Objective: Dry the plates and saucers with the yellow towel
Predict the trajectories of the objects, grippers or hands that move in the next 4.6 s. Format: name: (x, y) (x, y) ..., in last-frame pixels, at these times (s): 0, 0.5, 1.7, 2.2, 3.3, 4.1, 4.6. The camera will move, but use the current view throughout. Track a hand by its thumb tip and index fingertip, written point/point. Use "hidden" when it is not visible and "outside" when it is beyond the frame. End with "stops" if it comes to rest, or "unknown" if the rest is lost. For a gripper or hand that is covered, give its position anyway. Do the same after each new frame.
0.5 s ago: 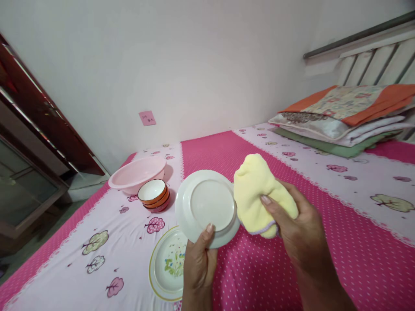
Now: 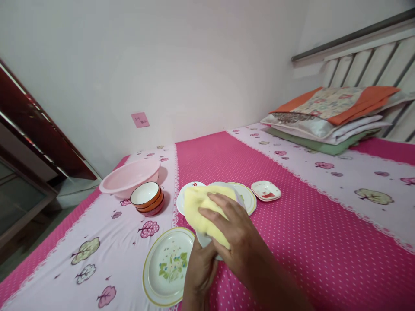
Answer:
white plate with red rim: (219, 216) (218, 223) (199, 221) (230, 226) (195, 219) (213, 220) (223, 214)
yellow towel: (207, 212) (233, 200) (200, 229) (209, 213) (219, 222) (199, 238) (210, 227)
left hand: (224, 236)/(212, 210) (215, 239)/(211, 215) (169, 225)/(187, 210) (198, 223)/(212, 208) (166, 228)/(179, 211) (184, 225)/(204, 218) (197, 222)/(209, 212)
right hand: (222, 232)/(199, 214) (239, 205)/(232, 189) (214, 241)/(197, 232) (219, 228)/(204, 210) (234, 231)/(216, 215) (211, 248)/(197, 244) (220, 232)/(206, 217)

